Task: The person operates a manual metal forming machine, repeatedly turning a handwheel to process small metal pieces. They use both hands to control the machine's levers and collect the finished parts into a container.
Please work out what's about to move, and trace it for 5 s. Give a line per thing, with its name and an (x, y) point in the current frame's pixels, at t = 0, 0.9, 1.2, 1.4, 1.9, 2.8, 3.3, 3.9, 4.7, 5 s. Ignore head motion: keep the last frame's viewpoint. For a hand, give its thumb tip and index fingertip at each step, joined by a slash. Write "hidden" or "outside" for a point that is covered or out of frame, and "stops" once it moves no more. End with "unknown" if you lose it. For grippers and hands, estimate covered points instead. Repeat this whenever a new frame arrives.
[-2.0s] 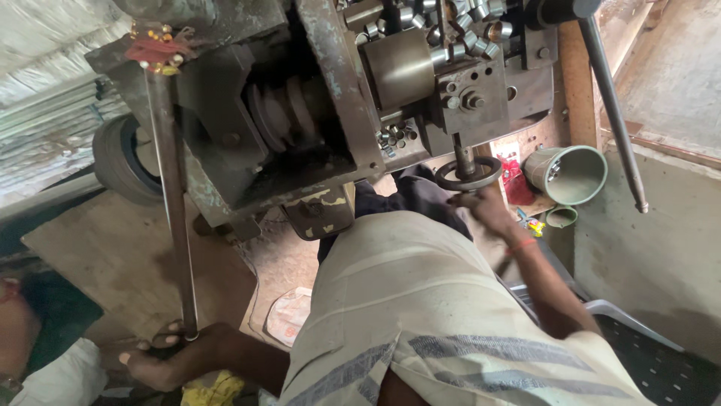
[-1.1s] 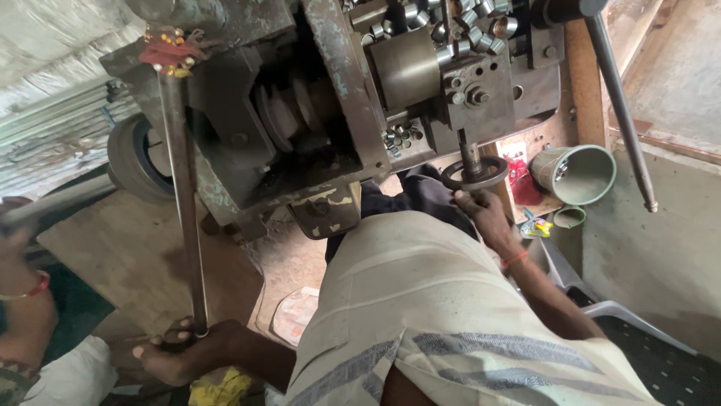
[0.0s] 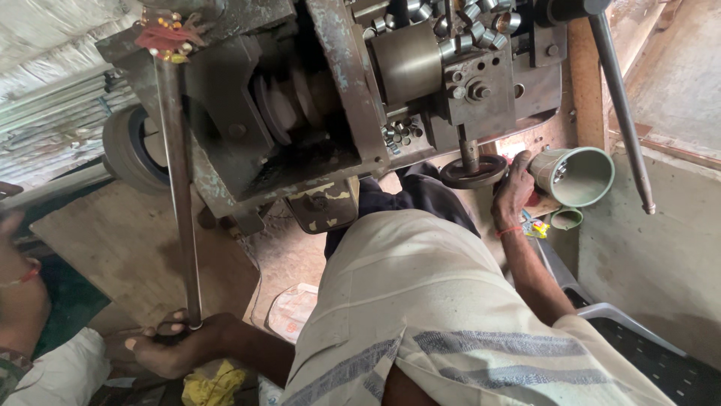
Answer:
long steel lever with red tassel: (180, 194) (186, 191) (217, 188) (219, 187) (217, 188) (214, 182) (214, 183) (226, 192) (256, 214) (257, 214)
black handwheel: (472, 171) (466, 176) (467, 175) (467, 175) (466, 173) (460, 169) (454, 177) stops
pile of small metal rings: (475, 23) (475, 23) (475, 23) (475, 23) (475, 23) (475, 23) (475, 23) (475, 23) (475, 23) (455, 25)
left hand: (166, 321)/(132, 341) (181, 328)/(148, 340) (223, 318)/(221, 309) (240, 320)/(225, 315) (245, 316)/(234, 315) (235, 314)/(228, 311) (251, 308)/(248, 303) (278, 282)/(257, 268) (296, 279)/(279, 272) (298, 279)/(284, 275)
right hand: (528, 151)/(502, 181) (447, 195)/(447, 190) (484, 182)/(483, 164) (477, 182)/(474, 166) (477, 179)/(479, 160) (446, 178)/(443, 170) (449, 195)/(441, 194) (515, 153)/(528, 147) (513, 72)/(525, 45) (481, 46)/(494, 1)

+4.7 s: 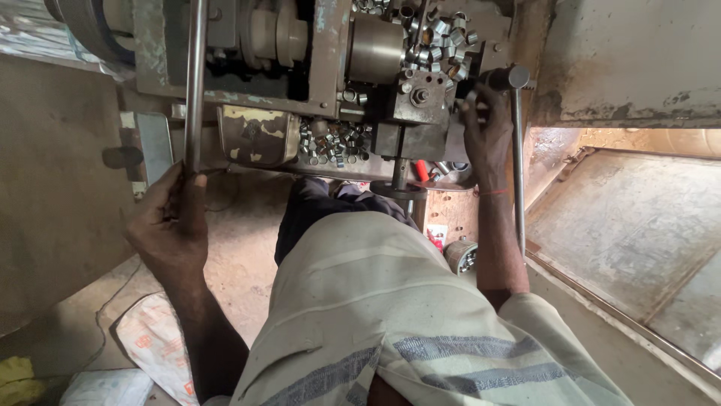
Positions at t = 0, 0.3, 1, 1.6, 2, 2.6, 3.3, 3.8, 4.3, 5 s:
long steel lever with red tassel: (196, 73) (196, 76) (193, 71) (190, 70) (193, 77) (190, 76) (191, 93) (198, 95) (193, 89) (177, 71)
pile of small metal rings: (443, 43) (437, 39) (434, 42) (428, 42) (423, 44) (417, 44) (416, 53) (422, 57) (420, 51) hidden
left hand: (199, 176)/(181, 162) (200, 178)/(184, 170) (202, 177)/(187, 168) (197, 180)/(180, 170) (199, 182)/(184, 171) (198, 182)/(183, 171) (198, 186)/(184, 177) (202, 186)/(189, 175) (201, 190)/(188, 179) (183, 189)/(171, 178)
right hand: (465, 102)/(477, 86) (451, 60)/(471, 28) (438, 91)/(473, 23) (445, 71)/(450, 12) (433, 61)/(437, 21) (421, 68)/(428, 21) (410, 69)/(415, 27) (423, 53)/(426, 35) (418, 44)/(408, 39) (482, 33)/(486, 18)

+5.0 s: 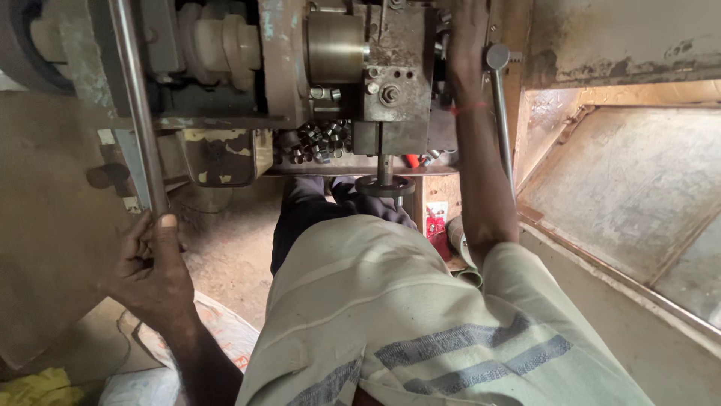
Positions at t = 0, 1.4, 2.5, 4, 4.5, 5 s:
long steel lever with red tassel: (137, 99) (138, 115) (143, 126) hidden (190, 196) (189, 161)
dark lever with round hub: (505, 141) (505, 141) (505, 141) (523, 172) (522, 182) (529, 200)
left hand: (166, 220)/(153, 210) (163, 219)/(147, 208) (166, 217)/(159, 209) (212, 192)/(191, 185) (207, 195)/(202, 193) (208, 231)/(188, 211)
right hand: (463, 2)/outside (311, 141)/(310, 111) (310, 97)/(306, 83) (521, 156)/(542, 145) (518, 168)/(538, 160) (506, 199)/(521, 202)

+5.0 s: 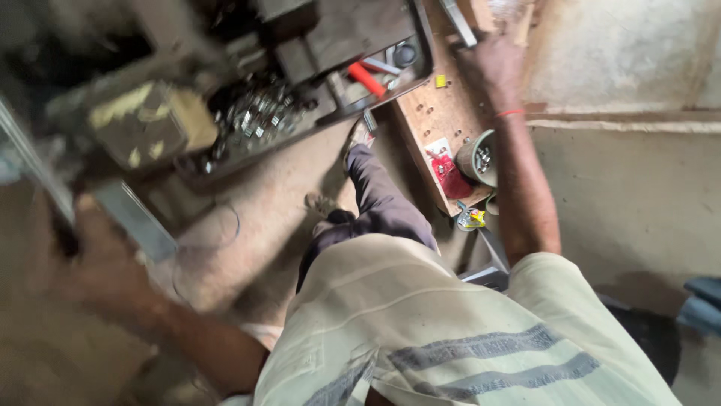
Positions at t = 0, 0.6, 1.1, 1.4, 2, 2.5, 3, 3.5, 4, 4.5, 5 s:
long steel lever with red tassel: (28, 152) hidden hidden hidden outside outside outside (47, 46) (43, 49) outside outside
black handwheel: (350, 69) (350, 69) (350, 69) (350, 69) (350, 69) (350, 69) (350, 69) (350, 69) (350, 69) (350, 69) (339, 84)
dark lever with round hub: (455, 18) outside outside outside outside outside outside outside outside outside outside
left hand: (97, 216)/(68, 206) outside outside unknown
right hand: (451, 39)/(473, 36) (438, 72)/(451, 46) (444, 76)/(459, 56) (431, 67)/(445, 53) (458, 46)/(477, 32) outside outside outside outside (400, 88)/(404, 83) (367, 94)/(365, 101)

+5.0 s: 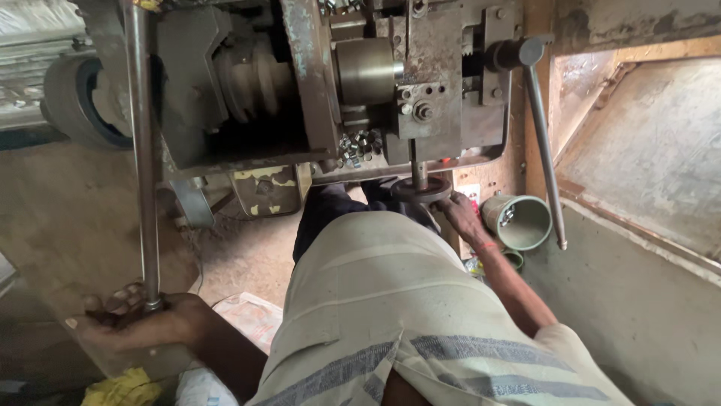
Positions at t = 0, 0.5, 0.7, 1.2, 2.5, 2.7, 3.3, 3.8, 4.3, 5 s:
long steel lever with red tassel: (144, 156) (141, 142) (152, 141) (148, 143) (102, 143) (103, 147) (106, 152) (107, 152) (107, 157) (106, 159)
left hand: (75, 329)/(92, 298) (116, 298)/(92, 299) (116, 309)/(139, 292) (158, 289)/(119, 299) (38, 314)/outside (44, 307)/outside (52, 291)/outside (53, 297)/(12, 315) (13, 328)/(10, 309) (8, 341)/(24, 304)
right hand: (439, 198)/(433, 199) (429, 194)/(423, 192) (429, 192)/(421, 188) (434, 194)/(423, 187) (436, 209)/(429, 207) (397, 196)/(396, 190) (394, 208)/(391, 205) (452, 191)/(433, 191) (466, 186)/(441, 211) (469, 180)/(445, 207)

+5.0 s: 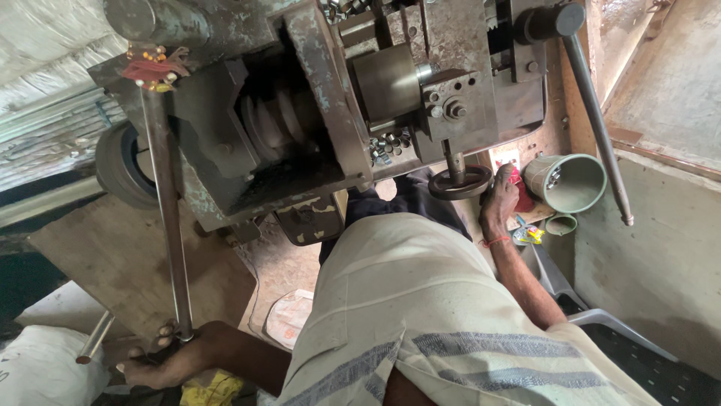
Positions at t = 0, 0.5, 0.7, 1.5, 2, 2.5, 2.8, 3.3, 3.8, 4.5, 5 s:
long steel lever with red tassel: (170, 214) (169, 215) (169, 212) (185, 212) (192, 210) (188, 210) (176, 212) stops
left hand: (132, 375)/(136, 343) (150, 344)/(118, 363) (148, 352)/(122, 351) (176, 341)/(146, 357) (199, 332)/(167, 350) (152, 358)/(166, 341) (145, 362)/(140, 350) (122, 377)/(141, 347) (124, 376)/(135, 349) (132, 372)/(145, 344) (149, 347)/(123, 359)
right hand: (510, 164)/(487, 193) (511, 160)/(485, 187) (473, 185)/(466, 186) (469, 193)/(462, 176) (450, 193)/(443, 189) (442, 192)/(443, 190) (421, 200)/(427, 199) (480, 191)/(474, 182) (485, 178)/(467, 194) (504, 169)/(479, 195) (510, 164)/(484, 192)

